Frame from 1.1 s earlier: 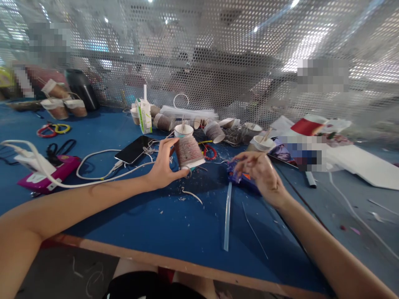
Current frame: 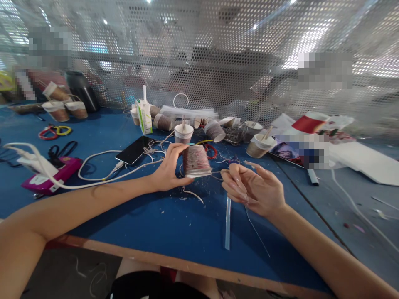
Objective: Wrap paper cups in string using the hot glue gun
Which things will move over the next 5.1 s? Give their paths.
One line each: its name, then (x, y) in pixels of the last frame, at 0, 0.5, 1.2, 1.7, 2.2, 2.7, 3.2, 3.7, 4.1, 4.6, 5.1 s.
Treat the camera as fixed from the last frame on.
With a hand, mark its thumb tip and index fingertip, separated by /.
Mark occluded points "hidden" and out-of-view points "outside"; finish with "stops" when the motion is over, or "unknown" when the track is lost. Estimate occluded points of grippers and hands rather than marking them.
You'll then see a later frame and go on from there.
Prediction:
string-wrapped paper cup: (197, 161) (196, 162) (196, 161) (195, 161) (196, 161) (196, 161) (196, 162) (194, 162) (194, 161) (200, 161) (206, 172)
left hand: (194, 179)/(191, 145) (192, 178)/(191, 146) (195, 178)/(191, 146) (194, 177)/(191, 147) (193, 176)/(190, 147) (193, 178)/(190, 147) (193, 178)/(192, 148) (193, 177)/(192, 148) (193, 177)/(192, 148) (193, 180)/(190, 146) (195, 191)/(202, 150)
right hand: (252, 161)/(242, 182) (235, 160)/(231, 175) (231, 195)/(228, 199) (226, 184)/(226, 194) (239, 165)/(240, 185) (237, 160)/(241, 179) (234, 169)/(233, 182) (235, 171)/(233, 179) (222, 185)/(213, 192) (226, 182)/(239, 166) (212, 191)/(219, 157)

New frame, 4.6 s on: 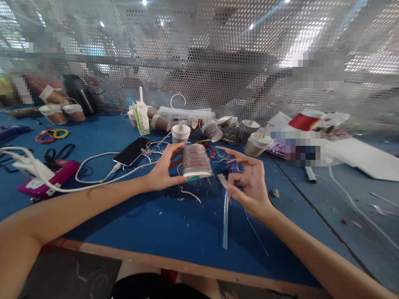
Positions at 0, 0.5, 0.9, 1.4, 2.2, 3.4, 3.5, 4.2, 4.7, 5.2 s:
string-wrapped paper cup: (196, 161) (202, 172) (196, 163) (185, 148) (186, 150) (187, 150) (187, 150) (186, 150) (186, 150) (190, 152)
left hand: (189, 180)/(186, 146) (192, 191)/(197, 150) (191, 177)/(190, 145) (186, 163)/(174, 137) (185, 167)/(177, 137) (186, 167)/(177, 138) (186, 167)/(176, 139) (185, 167)/(174, 139) (185, 169)/(175, 140) (188, 173)/(178, 142)
right hand: (222, 181)/(235, 165) (208, 190)/(215, 156) (215, 185)/(226, 154) (238, 190)/(242, 176) (221, 182)/(223, 182) (221, 187)/(230, 193) (222, 185)/(232, 191) (225, 183)/(237, 189) (231, 181)/(245, 169) (228, 183)/(223, 187)

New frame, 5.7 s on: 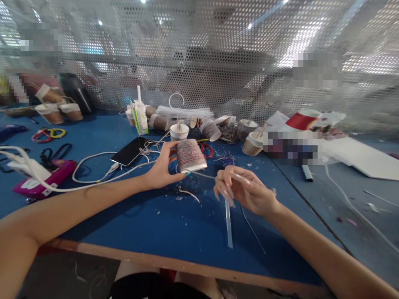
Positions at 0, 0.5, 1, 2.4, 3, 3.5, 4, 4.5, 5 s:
string-wrapped paper cup: (191, 155) (193, 160) (193, 164) (192, 161) (192, 161) (195, 160) (200, 172) (189, 154) (180, 145)
left hand: (187, 175)/(181, 144) (188, 179)/(185, 149) (188, 179)/(188, 149) (186, 178)/(186, 148) (186, 178)/(186, 149) (186, 183)/(187, 148) (189, 193)/(194, 150) (184, 167)/(181, 141) (180, 159)/(169, 134)
right hand: (241, 177)/(232, 188) (238, 164)/(231, 176) (238, 168)/(231, 178) (237, 170)/(240, 196) (241, 162)/(241, 187) (231, 170)/(237, 158) (206, 186)/(220, 158) (207, 187)/(208, 160) (246, 154)/(247, 159)

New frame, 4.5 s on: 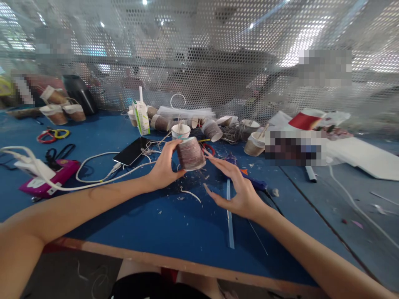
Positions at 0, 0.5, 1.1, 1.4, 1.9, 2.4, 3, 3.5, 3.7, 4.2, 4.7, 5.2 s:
string-wrapped paper cup: (191, 154) (182, 145) (186, 152) (188, 154) (187, 154) (188, 152) (192, 156) (196, 164) (198, 162) (200, 166) (202, 157) (197, 154)
blue hot glue gun: (241, 178) (241, 178) (241, 178) (241, 178) (241, 178) (241, 178) (242, 172) (254, 167) (256, 168) (252, 172) (254, 167) (239, 180)
left hand: (186, 168)/(182, 141) (182, 160)/(171, 135) (185, 167)/(179, 138) (187, 169)/(181, 140) (185, 169)/(181, 140) (186, 167)/(178, 139) (185, 170)/(185, 143) (192, 177)/(191, 150) (195, 178)/(194, 150) (197, 180)/(197, 151) (199, 172)/(195, 145) (198, 168)/(187, 145)
right hand: (209, 187)/(210, 160) (248, 155)/(249, 159) (216, 194)/(211, 189) (216, 192)/(213, 188) (227, 172)/(222, 182) (233, 163)/(240, 156) (245, 180)/(242, 173) (249, 175)/(247, 168) (243, 173)/(240, 172) (234, 172)/(237, 173) (230, 168)/(234, 168) (227, 179)/(232, 184)

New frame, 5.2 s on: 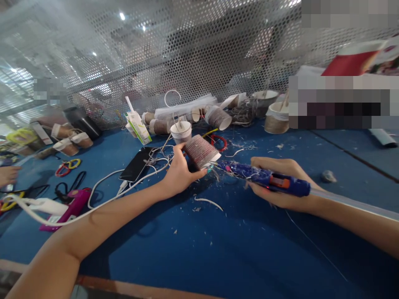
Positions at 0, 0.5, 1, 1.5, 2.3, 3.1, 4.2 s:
blue hot glue gun: (268, 178) (261, 180) (264, 178) (271, 172) (262, 163) (256, 173) (256, 173)
right hand: (249, 178)/(258, 184) (251, 181)/(263, 186) (254, 181)/(266, 185) (257, 178)/(268, 181) (255, 166)/(268, 165) (259, 171)/(278, 168) (222, 161)/(232, 170)

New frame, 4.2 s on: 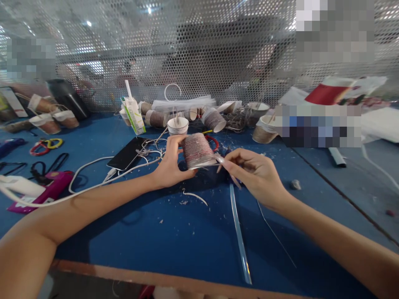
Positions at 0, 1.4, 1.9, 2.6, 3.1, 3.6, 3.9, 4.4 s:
left hand: (198, 170)/(190, 138) (194, 162)/(184, 135) (195, 164)/(185, 135) (194, 165)/(187, 135) (197, 166)/(191, 138) (199, 164)/(190, 137) stops
right hand: (218, 159)/(224, 168) (234, 171)/(225, 169) (222, 173)/(216, 171) (245, 154)/(240, 156) (232, 183)/(225, 180) (233, 180)/(229, 181) (228, 183)/(226, 187) (225, 182)/(222, 183)

